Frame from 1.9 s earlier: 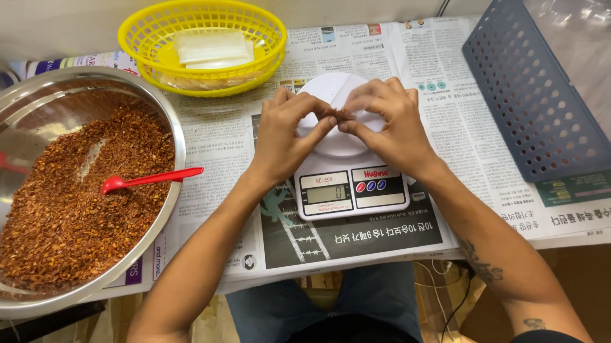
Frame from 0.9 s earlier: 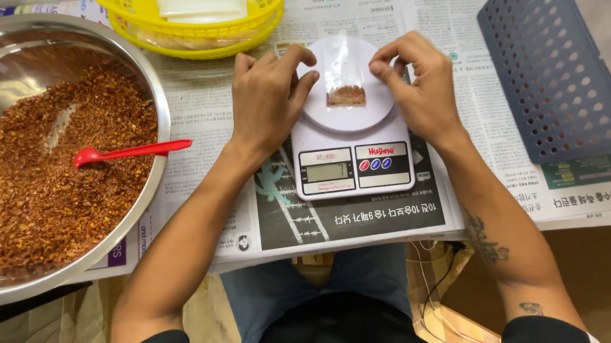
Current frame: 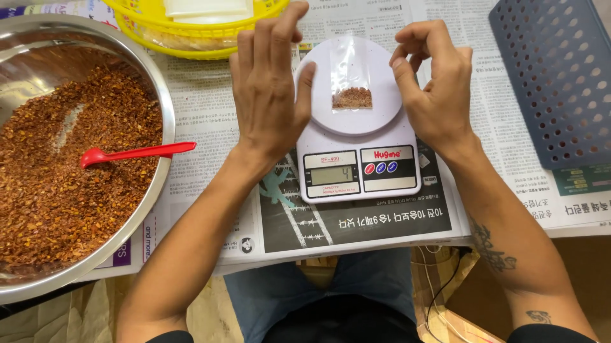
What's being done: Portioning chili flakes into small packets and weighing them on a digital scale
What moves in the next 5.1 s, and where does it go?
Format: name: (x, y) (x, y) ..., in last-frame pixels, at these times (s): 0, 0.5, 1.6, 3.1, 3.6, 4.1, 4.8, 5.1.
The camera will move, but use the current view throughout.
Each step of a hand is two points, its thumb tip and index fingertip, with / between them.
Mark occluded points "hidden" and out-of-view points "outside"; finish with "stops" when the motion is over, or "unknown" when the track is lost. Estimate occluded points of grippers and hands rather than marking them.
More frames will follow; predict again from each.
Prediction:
small clear plastic packet: (350, 78) (348, 88) outside outside outside (26, 126) (357, 45) (361, 53)
red plastic spoon: (136, 153) (136, 153) (84, 177) hidden hidden (93, 163) stops
left hand: (303, 56)/(304, 16) (335, 84)/(326, 77) outside outside outside (97, 125)/(27, 58) (349, 69)/(351, 55) (350, 71)/(349, 54)
right hand: (396, 59)/(398, 46) (370, 77)/(376, 62) (101, 185)/(77, 166) unknown

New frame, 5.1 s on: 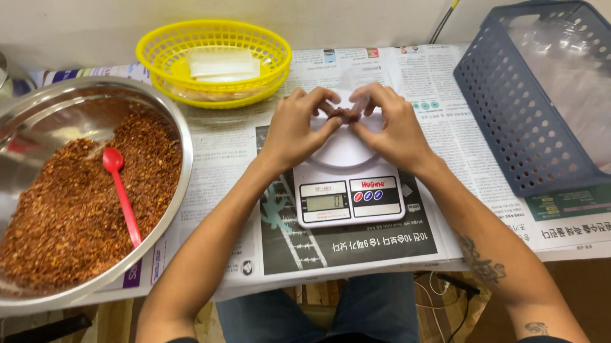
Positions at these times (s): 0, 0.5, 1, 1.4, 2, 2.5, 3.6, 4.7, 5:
small clear plastic packet: (347, 107) (338, 115) (340, 110) (338, 124) (336, 123) (336, 123) (338, 124) outside outside
left hand: (340, 120)/(339, 107) (334, 129)/(333, 122) (340, 125)/(337, 120) (325, 112)/(327, 119) (297, 88)/(303, 105) (299, 90)/(303, 115) (335, 120)/(329, 120) outside outside
right hand: (348, 122)/(352, 100) (345, 126)/(355, 104) (344, 124)/(348, 119) (347, 127)/(355, 132) (366, 105)/(372, 127) (389, 87)/(390, 114) (341, 130)/(362, 97) unknown

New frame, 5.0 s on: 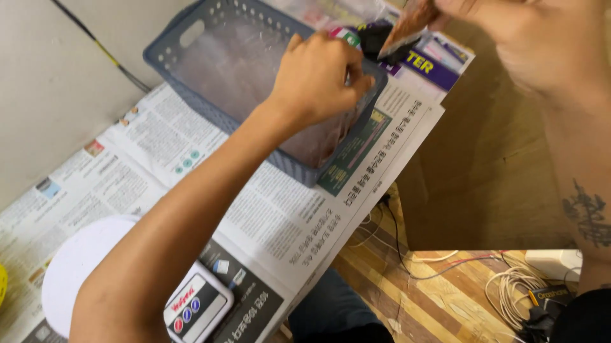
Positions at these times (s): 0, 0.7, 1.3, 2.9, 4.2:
small clear plastic packet: (409, 27) (352, 92) (358, 92) hidden hidden
left hand: (370, 75)/(355, 83) (328, 75)/(330, 81) (348, 85)/(340, 79) (257, 65)/(211, 31) (139, 165)/(140, 147)
right hand: outside/(432, 3) (365, 80)/(360, 84) (363, 87)/(356, 80) (251, 75)/(233, 26) (135, 102)/(122, 100)

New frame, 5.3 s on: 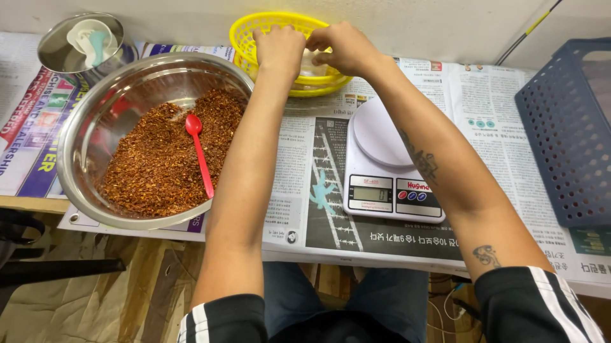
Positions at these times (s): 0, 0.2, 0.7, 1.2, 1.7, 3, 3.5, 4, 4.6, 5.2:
small clear plastic packet: hidden hidden hidden (319, 13) (391, 111) (374, 127) (379, 132) (381, 130) (373, 133) (371, 121)
left hand: (290, 53)/(296, 47) (290, 38)/(295, 41) (307, 22)/(314, 23) (301, 29)/(303, 34) (391, 115)/(391, 113) (377, 120)/(377, 120) (385, 134)/(379, 130) (393, 128)/(383, 131) (383, 122)/(381, 131) (382, 126)/(371, 133)
right hand: (317, 64)/(309, 50) (321, 55)/(315, 50) (373, 64)/(371, 42) (330, 48)/(331, 18) (387, 94)/(392, 91) (379, 123)/(380, 109) (378, 129)/(386, 131) (385, 121)/(388, 119) (390, 117)/(388, 106) (382, 122)/(383, 108)

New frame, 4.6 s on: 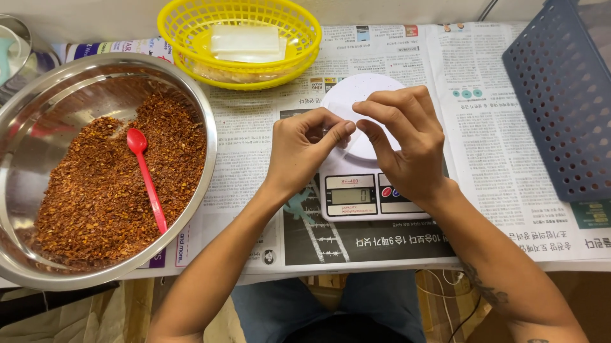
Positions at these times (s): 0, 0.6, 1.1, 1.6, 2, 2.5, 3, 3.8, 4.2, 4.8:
small clear plastic packet: (344, 133) (339, 122) (347, 123) (345, 124) (334, 135) (325, 143) (57, 201) (28, 155) (6, 148) (16, 149)
red plastic spoon: (147, 179) (147, 179) (147, 179) (147, 179) (147, 179) (147, 179) (147, 179) (135, 144) (142, 85) (129, 141)
left hand: (354, 120)/(353, 130) (353, 125)/(342, 134) (362, 143)/(349, 106) (340, 127)/(341, 119) (321, 141)/(333, 122) (313, 145)/(320, 132) (75, 193)/(68, 194) (42, 156)/(21, 150) (29, 152)/(10, 150) (33, 150)/(17, 151)
right hand: (360, 116)/(356, 104) (352, 122)/(350, 106) (368, 111)/(370, 114) (355, 128)/(367, 126) (330, 166)/(321, 149) (324, 183)/(311, 160) (235, 154)/(227, 140) (135, 159)/(136, 163) (132, 81)/(135, 79) (103, 130)/(107, 133)

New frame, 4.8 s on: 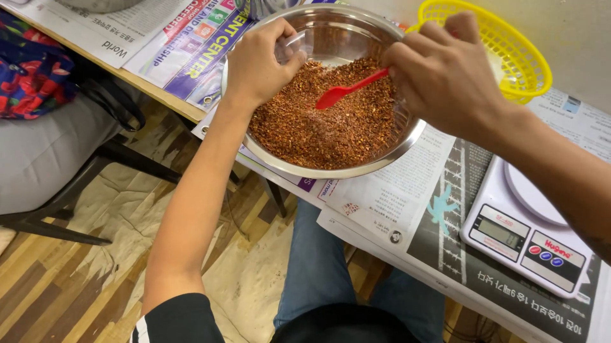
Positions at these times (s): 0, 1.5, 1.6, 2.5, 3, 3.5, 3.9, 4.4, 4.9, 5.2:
red plastic spoon: (365, 82) (381, 35) (374, 34) (366, 49) (362, 11) outside (328, 76) (337, 114) (358, 95) (348, 96)
left hand: (302, 52)/(295, 47) (303, 57)/(296, 44) (295, 44)/(294, 56) (310, 69)/(293, 53) (322, 77)/(294, 58) (306, 68)/(303, 64) (303, 60)/(297, 55) (303, 59)/(294, 55) stops
right hand: (393, 65)/(390, 68) (387, 29)/(397, 31) (398, 29)/(394, 26) (380, 43)/(371, 44) (382, 4)/(373, 9) (362, 17)/(359, 12) (353, 59)/(350, 64) (347, 91)/(348, 106) (370, 75)/(370, 76) (347, 95)/(366, 92)

